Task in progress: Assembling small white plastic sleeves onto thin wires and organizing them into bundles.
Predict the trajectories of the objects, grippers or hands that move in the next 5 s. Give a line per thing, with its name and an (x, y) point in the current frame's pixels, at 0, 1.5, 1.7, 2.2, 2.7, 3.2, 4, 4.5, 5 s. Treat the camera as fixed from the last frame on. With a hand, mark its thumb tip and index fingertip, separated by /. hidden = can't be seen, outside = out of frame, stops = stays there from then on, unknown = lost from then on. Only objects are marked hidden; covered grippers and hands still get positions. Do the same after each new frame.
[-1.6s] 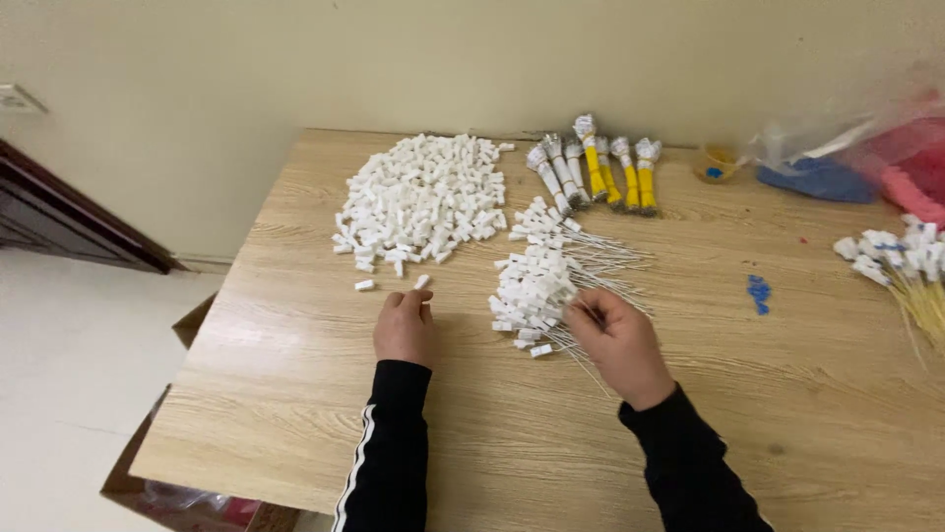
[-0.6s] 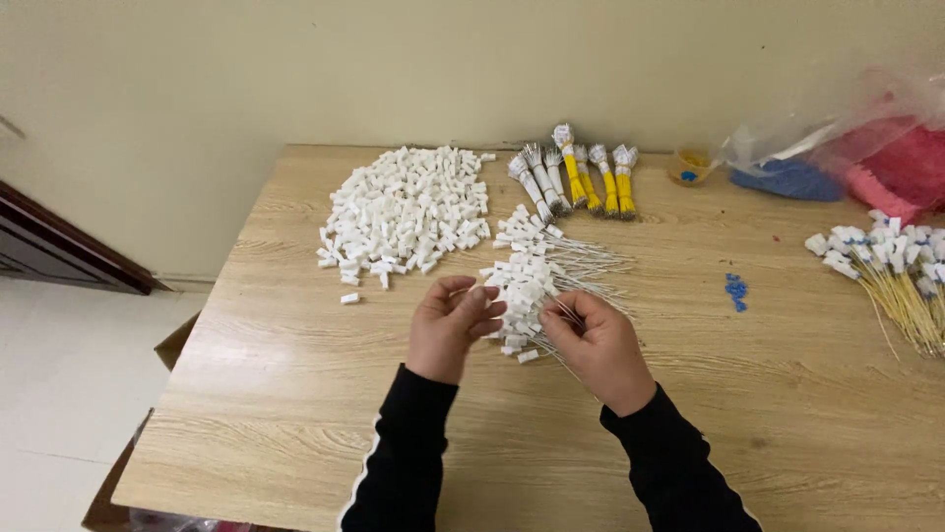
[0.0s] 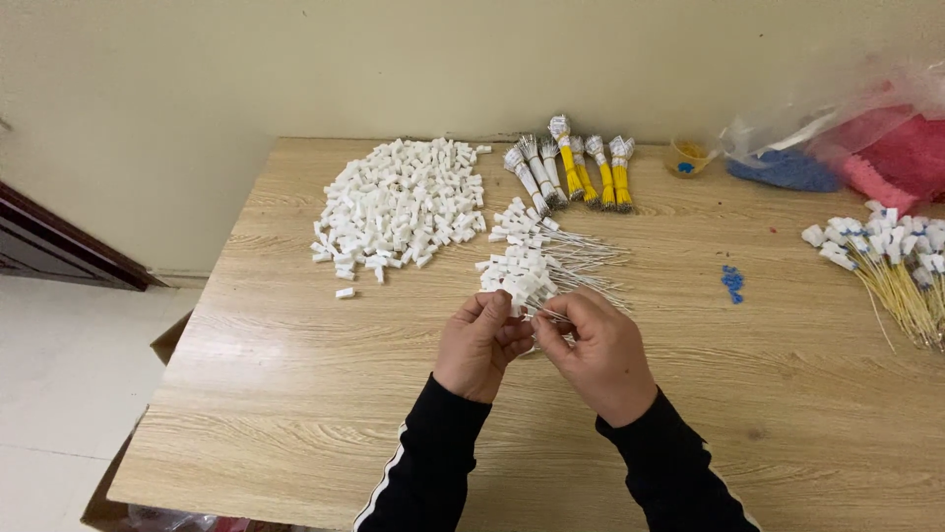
small white plastic sleeve: (345, 293) hidden hidden hidden (527, 304) (500, 297) (515, 302) hidden hidden
thin white wires: (548, 313) (552, 288) (550, 300) (549, 310) (556, 308) (539, 308) (547, 309) (537, 296) (558, 278)
left hand: (501, 297)/(505, 303) (357, 290)/(355, 290) (389, 285)/(391, 277) (526, 303)/(526, 304) (518, 306)/(522, 303) (484, 293)/(494, 279) (501, 298)/(504, 283) (498, 276)/(493, 262) (430, 273)/(424, 270)
right hand: (539, 318)/(544, 315) (546, 295)/(542, 286) (538, 294)/(534, 299) (545, 315)/(541, 309) (540, 311)/(539, 304) (532, 313)/(529, 308) (532, 310)/(533, 310) (530, 298)/(531, 297) (552, 288)/(552, 267)

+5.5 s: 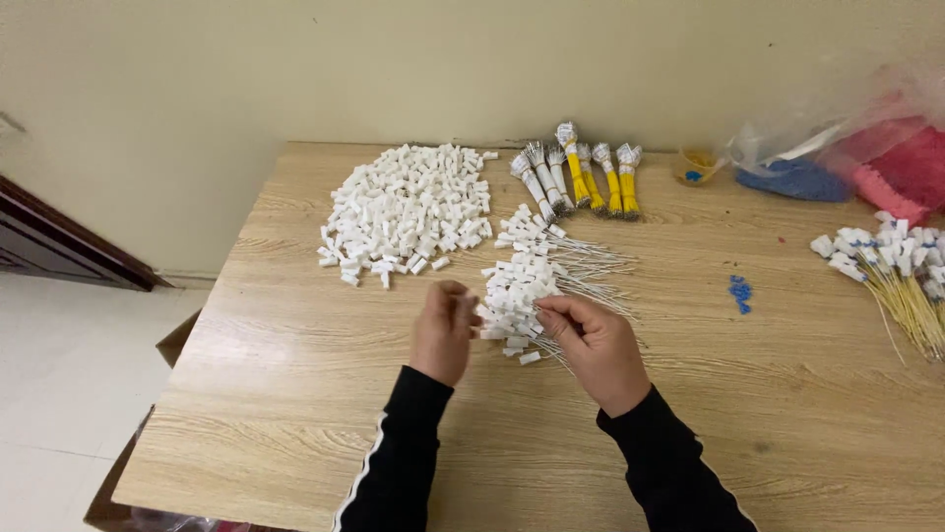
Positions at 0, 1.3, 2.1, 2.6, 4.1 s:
left hand: (472, 300)/(465, 295) (508, 312)/(513, 297) (507, 318)/(512, 303) (506, 317)/(514, 306) (507, 290)/(502, 279)
right hand: (541, 313)/(536, 305) (552, 320)/(545, 320) (545, 324)/(549, 328) (545, 327)/(549, 329) (540, 358)/(547, 319)

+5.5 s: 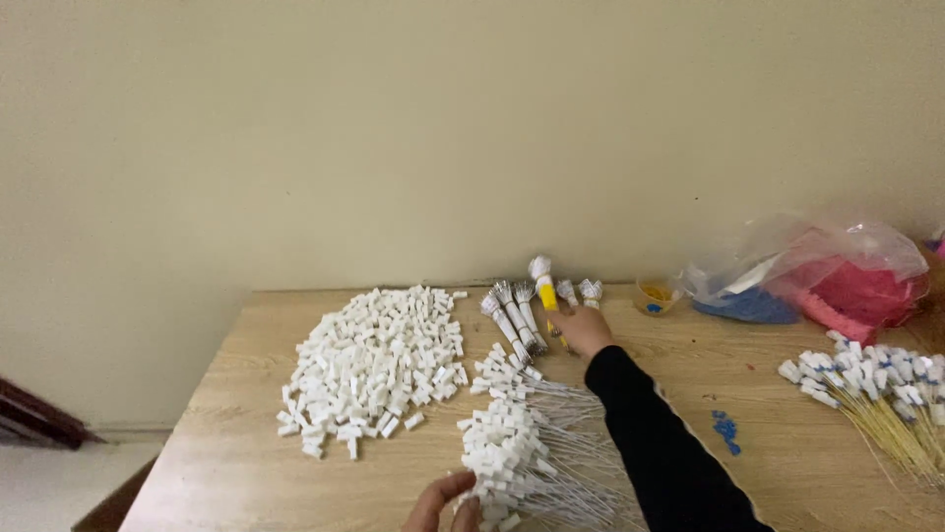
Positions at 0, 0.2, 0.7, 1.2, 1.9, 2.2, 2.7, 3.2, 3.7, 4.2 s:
bundle of yellow wires: (548, 294) (526, 326) outside outside outside (489, 524) outside outside outside outside
white paper wrapper: (542, 272) (509, 285) (511, 485) (519, 507) (519, 519) (492, 489) (511, 501) (512, 512) (508, 518) outside
thin rubber band: hidden hidden (508, 445) (515, 464) (514, 467) (488, 456) (510, 474) (514, 482) (505, 489) hidden
right hand: (546, 312)/(556, 323) (540, 349)/(541, 361) (551, 463)/(551, 459) (537, 488)/(539, 486) (534, 474)/(543, 482) (555, 490)/(563, 498) (529, 484)/(529, 483) (531, 487)/(539, 494) (521, 498)/(516, 498) (562, 438)/(562, 445)

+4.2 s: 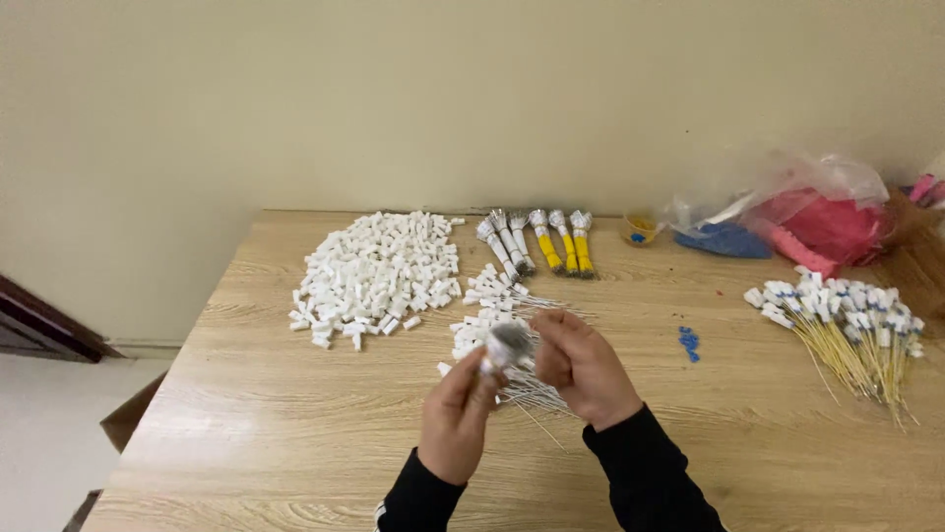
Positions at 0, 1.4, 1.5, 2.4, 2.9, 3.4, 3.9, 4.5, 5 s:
bundle of yellow wires: (496, 362) (473, 390) (474, 391) (476, 385) (482, 358) (481, 353) (474, 378) (524, 362) (544, 386)
white paper wrapper: (501, 350) (474, 348) (479, 350) (479, 346) (490, 343) (489, 340) (474, 345) (531, 322) (566, 337)
left hand: (492, 378)/(495, 354) (470, 371)/(479, 343) (473, 370)/(479, 343) (479, 371)/(483, 341) (478, 374)/(476, 340) (485, 372)/(475, 342) (470, 372)/(475, 353) (525, 357)/(516, 326) (538, 407)/(533, 345)
right hand: (540, 325)/(540, 329) (499, 367)/(493, 357) (498, 361)/(492, 355) (514, 356)/(508, 352) (514, 354)/(511, 355) (584, 318)/(581, 319) (660, 200)/(657, 209) (574, 292)/(561, 271) (544, 349)/(545, 352)

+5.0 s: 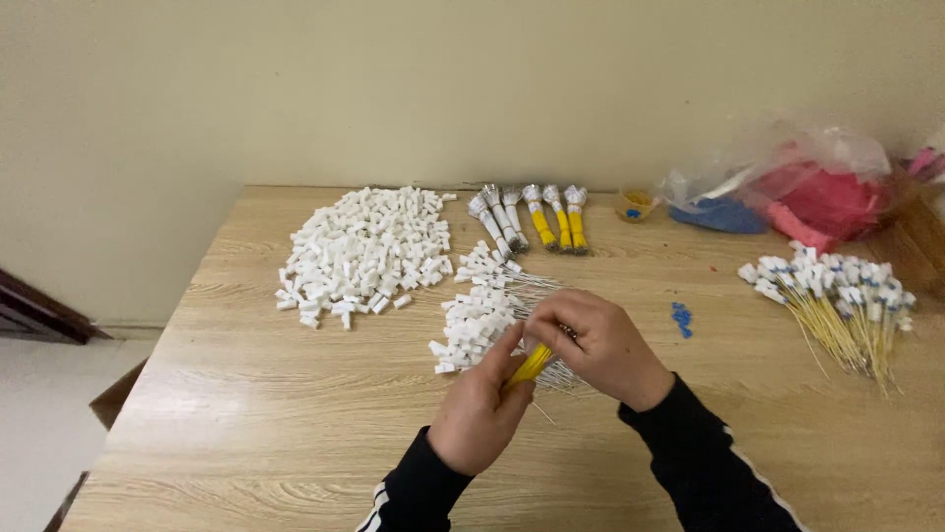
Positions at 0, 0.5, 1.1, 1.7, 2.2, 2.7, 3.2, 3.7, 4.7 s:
bundle of yellow wires: (532, 364) (460, 342) (298, 387) (503, 390) (517, 406) (507, 413) (484, 397) (500, 412) (515, 423)
white paper wrapper: (553, 313) (590, 328) hidden hidden hidden hidden hidden hidden hidden
left hand: (526, 384)/(521, 323) (461, 366)/(458, 324) (307, 410)/(281, 340) (483, 378)/(477, 354) (487, 375)/(483, 364) (497, 381)/(493, 369) (461, 363)/(465, 359) (498, 427)/(486, 399) (537, 438)/(532, 450)
right hand: (532, 326)/(532, 330) (599, 301)/(596, 308) (351, 488)/(346, 489) (497, 369)/(490, 366) (502, 372)/(494, 383) (489, 388)/(490, 385) (489, 403)/(486, 390) (508, 421)/(503, 389) (538, 367)/(509, 376)

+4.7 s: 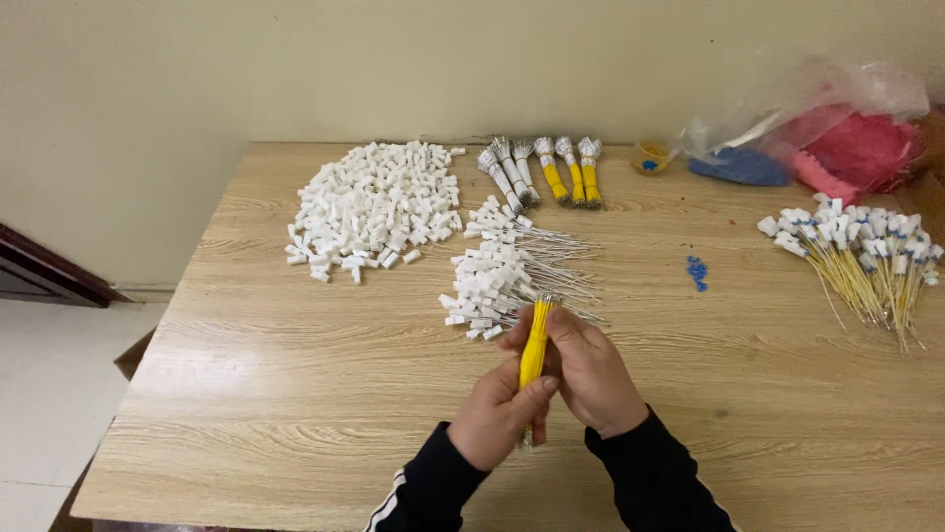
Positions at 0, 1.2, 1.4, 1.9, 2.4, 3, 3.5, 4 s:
bundle of yellow wires: (532, 366) (544, 362) (547, 367) (555, 363) (513, 383) (525, 392) stops
small bunch of yellow wires: hidden hidden hidden hidden hidden (531, 344) (528, 342) (554, 328)
left hand: (553, 382)/(547, 394) (564, 380)/(555, 385) (565, 389)/(557, 388) (544, 384)/(549, 367) (538, 395)/(518, 335) (530, 382)/(516, 368) (529, 367)/(514, 357) (504, 339)/(500, 324)
right hand: (556, 310)/(526, 321) (558, 329)/(524, 339) (562, 328)/(534, 336) (604, 313)/(580, 304) (525, 369)/(518, 364) (535, 342)/(530, 344) (532, 346)/(522, 344) (543, 333)/(541, 343)

